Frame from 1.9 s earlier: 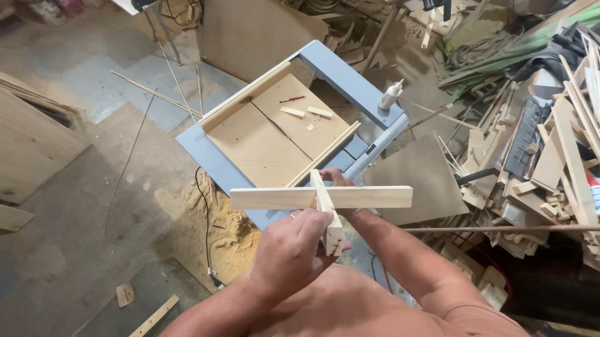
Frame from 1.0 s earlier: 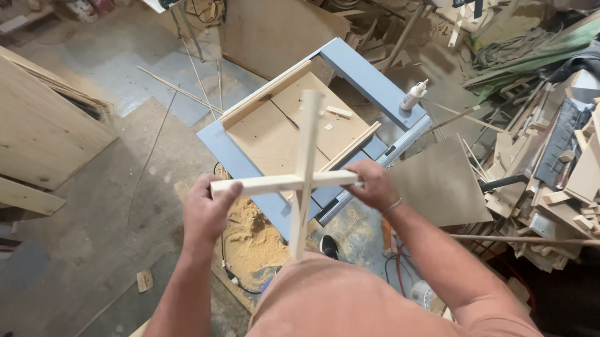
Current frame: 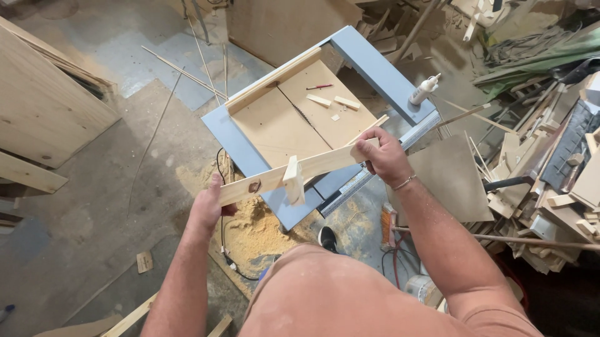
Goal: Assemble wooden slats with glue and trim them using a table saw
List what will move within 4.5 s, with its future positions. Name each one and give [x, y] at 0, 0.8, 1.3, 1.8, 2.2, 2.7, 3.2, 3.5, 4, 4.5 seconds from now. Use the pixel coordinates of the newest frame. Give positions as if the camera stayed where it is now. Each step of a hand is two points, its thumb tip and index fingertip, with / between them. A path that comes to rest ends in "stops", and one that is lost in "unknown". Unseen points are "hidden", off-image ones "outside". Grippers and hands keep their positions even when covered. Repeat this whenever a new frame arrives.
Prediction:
wooden cross of two joined slats: [293, 172] [270, 174] [266, 183] [268, 196] [259, 260] outside outside outside outside outside
left hand: [214, 171]/[235, 207] [287, 208]/[275, 208] [281, 205]/[239, 177] [315, 208]/[272, 194] [289, 269]/[238, 295] outside outside outside outside outside
right hand: [359, 140]/[361, 140] [313, 208]/[311, 177] [300, 198]/[304, 185] [307, 193]/[300, 182] [296, 246]/[289, 230] outside/[244, 332] outside outside outside outside

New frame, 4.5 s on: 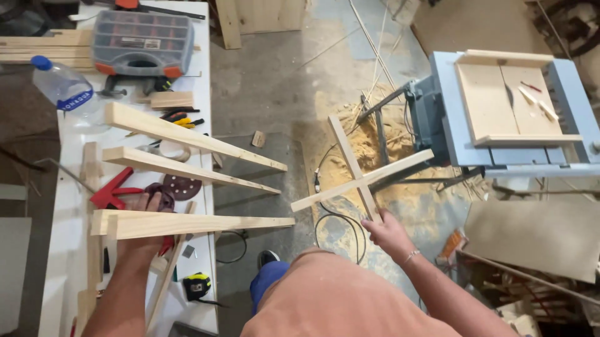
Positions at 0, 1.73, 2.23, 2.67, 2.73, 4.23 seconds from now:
wooden cross of two joined slats: [361, 182] [384, 188] [406, 191] [405, 196] [404, 193] [406, 251]
purple cloth rag: [157, 198] hidden [327, 259] [384, 253] [386, 253] [413, 253]
right hand: [362, 220]/[371, 214] [387, 226]/[393, 221] [405, 232]/[405, 226] [425, 243]/[411, 232] [432, 242]/[415, 232] [422, 269]/[428, 266]

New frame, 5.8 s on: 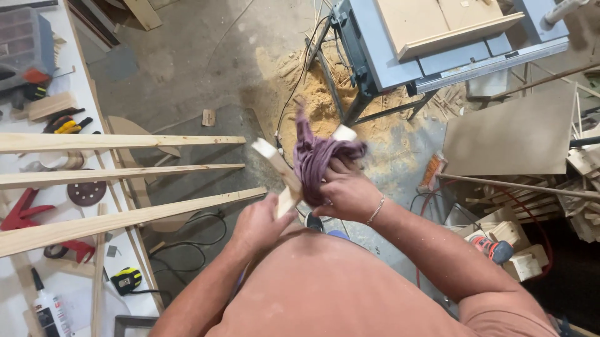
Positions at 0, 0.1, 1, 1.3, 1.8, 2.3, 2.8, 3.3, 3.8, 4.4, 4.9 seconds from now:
wooden cross of two joined slats: [294, 183] [299, 188] [297, 192] [257, 160] [261, 159] [279, 163] [271, 152] [287, 162] [288, 183] [282, 184] [265, 182]
purple cloth rag: [319, 161] [316, 162] [313, 184] [408, 154] [368, 184] [295, 177] [332, 199] [305, 163] [305, 185] [307, 167] [351, 181]
left hand: [296, 216]/[278, 210] [298, 222]/[280, 215] [299, 222]/[286, 216] [254, 179]/[263, 190] [251, 169]/[279, 188] [273, 174]/[298, 194] [268, 170]/[279, 184] [293, 192]/[278, 189] [288, 216]/[274, 208] [285, 210]/[274, 210] [253, 195]/[270, 212]
right hand: [312, 218]/[325, 194] [315, 218]/[324, 192] [321, 215]/[315, 202] [428, 132]/[412, 132] [358, 177]/[359, 169] [290, 181]/[281, 170] [330, 188]/[326, 182] [304, 167]/[303, 150] [304, 175]/[311, 176] [292, 177]/[295, 174] [363, 158]/[354, 159]

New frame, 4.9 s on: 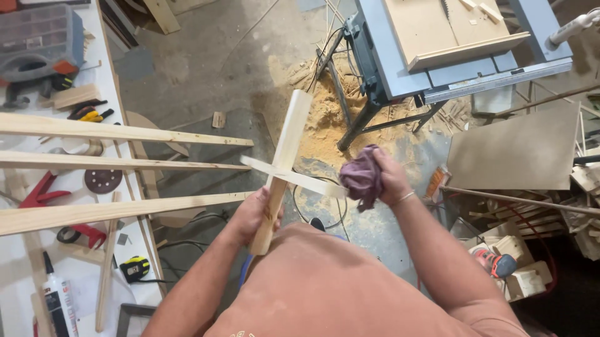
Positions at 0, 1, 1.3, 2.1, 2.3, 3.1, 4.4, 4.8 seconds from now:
wooden cross of two joined slats: [279, 173] [274, 172] [285, 172] [273, 166] [269, 158] [279, 131] [312, 52] [313, 67]
purple cloth rag: [362, 176] [328, 178] [316, 173] [320, 182] [366, 209] [410, 140] [471, 47] hidden
left hand: [268, 184]/[282, 203] [266, 186]/[274, 191] [282, 191]/[281, 198] [278, 185]/[276, 199] [261, 172]/[270, 183] [268, 140]/[289, 157] [327, 75]/[317, 81] [326, 89]/[314, 88]
right hand: [375, 154]/[366, 155] [317, 185]/[313, 164] [309, 178]/[302, 169] [324, 189]/[318, 184] [359, 182]/[357, 178] [417, 143]/[412, 124] [429, 33]/[425, 37] [360, 82]/[354, 81]

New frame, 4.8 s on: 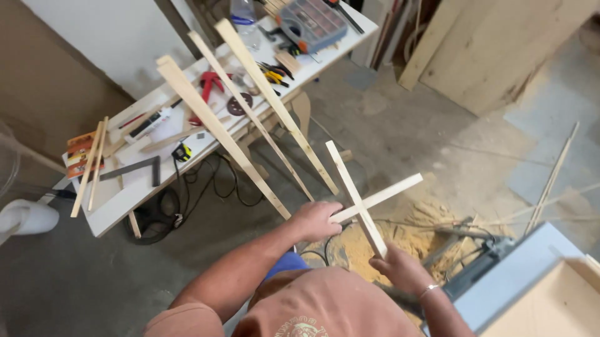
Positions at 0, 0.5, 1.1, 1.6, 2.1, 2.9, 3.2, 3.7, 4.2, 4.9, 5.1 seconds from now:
wooden cross of two joined slats: [360, 206] [333, 168] [323, 160] [347, 165] [306, 169] [277, 155] [265, 155] [252, 165] [258, 175] [263, 176] [260, 172]
tapered wooden leg: [220, 134] [220, 134] [207, 128] [244, 147] [254, 160] [241, 173] [235, 185] [214, 199] [212, 202] [208, 187] [205, 182]
tapered wooden leg: [248, 112] [248, 112] [248, 112] [248, 112] [248, 112] [248, 112] [248, 112] [262, 96] [331, 133] [341, 153] [337, 143]
left hand: [338, 226]/[339, 216] [218, 107]/[201, 109] [194, 108]/[177, 104] [237, 135]/[240, 131] [253, 170]/[255, 157] [235, 183]/[231, 175] [224, 189]/[221, 176] [212, 199]/[211, 182] [216, 205]/[215, 190] [215, 198]/[212, 185] [213, 191]/[209, 180]
right hand: [371, 260]/[375, 254] [325, 199]/[330, 206] [313, 187]/[318, 189] [357, 188]/[367, 181] [327, 180]/[334, 171] [273, 120]/[272, 104] [185, 63]/[179, 30] [214, 44]/[209, 41] [285, 122]/[294, 113] [305, 153]/[314, 156] [305, 150]/[312, 153]

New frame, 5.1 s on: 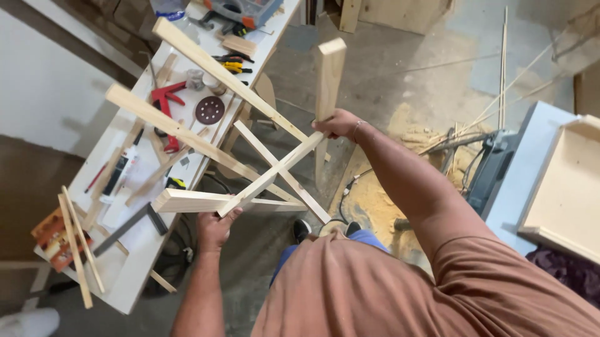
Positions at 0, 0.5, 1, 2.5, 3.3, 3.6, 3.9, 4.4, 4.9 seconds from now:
wooden cross of two joined slats: [278, 168] [294, 154] [297, 143] [255, 161] [245, 169] [241, 164] [238, 163] stops
tapered wooden leg: [223, 203] [234, 181] [242, 169] [197, 195] [195, 208] [193, 207] [190, 205] stops
tapered wooden leg: [325, 108] [337, 104] [342, 97] [304, 106] [292, 111] [289, 112] [287, 110] [284, 106] [287, 105]
left hand: [243, 209]/[232, 199] [252, 192]/[236, 188] [255, 176]/[244, 178] [215, 199]/[200, 198] [213, 211]/[191, 207] [209, 206]/[190, 203] [202, 207]/[186, 203] [193, 202]/[177, 199] [195, 203]/[179, 198]
right hand: [313, 126]/[320, 126] [325, 125]/[336, 114] [327, 110]/[340, 101] [283, 124]/[293, 118] [294, 136]/[291, 118] [288, 127]/[281, 109] [286, 126]/[278, 108] [285, 123]/[277, 105] [289, 122]/[283, 105]

